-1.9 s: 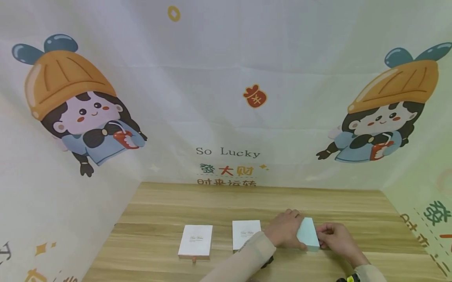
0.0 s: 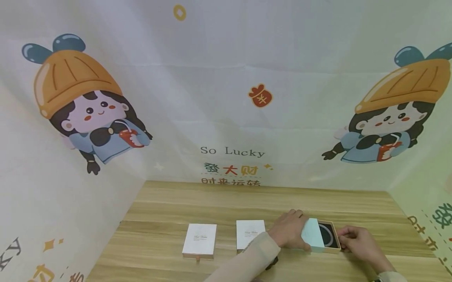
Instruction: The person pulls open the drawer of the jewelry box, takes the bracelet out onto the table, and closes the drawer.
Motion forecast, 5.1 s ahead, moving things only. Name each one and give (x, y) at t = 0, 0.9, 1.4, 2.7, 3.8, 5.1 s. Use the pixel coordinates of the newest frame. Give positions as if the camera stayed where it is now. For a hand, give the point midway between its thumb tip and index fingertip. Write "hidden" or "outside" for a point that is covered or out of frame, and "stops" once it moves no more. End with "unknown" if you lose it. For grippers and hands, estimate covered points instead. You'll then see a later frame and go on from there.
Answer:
pale pink bangle bracelet: (324, 234) (324, 234) (324, 234) (331, 235) hidden (328, 254)
right hand: (325, 230) (332, 231) (332, 228) (310, 229) (309, 227) (308, 242)

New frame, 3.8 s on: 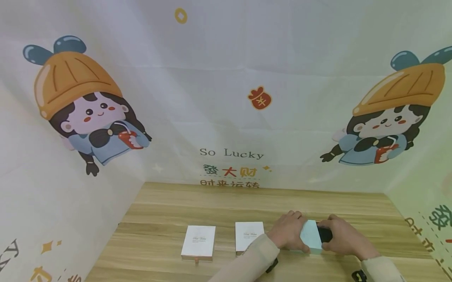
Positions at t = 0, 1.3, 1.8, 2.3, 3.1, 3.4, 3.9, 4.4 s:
pale pink bangle bracelet: hidden (327, 255) (313, 275) (311, 280) outside stops
right hand: (307, 229) (307, 243) (295, 265) (285, 273) (294, 264) (305, 245) (322, 217) (331, 220)

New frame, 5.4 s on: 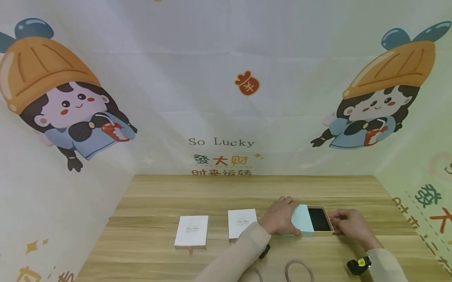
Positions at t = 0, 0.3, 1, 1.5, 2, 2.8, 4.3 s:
left hand: (290, 213) (290, 213) (289, 213) (289, 213) (289, 211) (277, 213) (271, 206)
right hand: (318, 213) (315, 214) (303, 215) (300, 214) (301, 205) (293, 204) (296, 225)

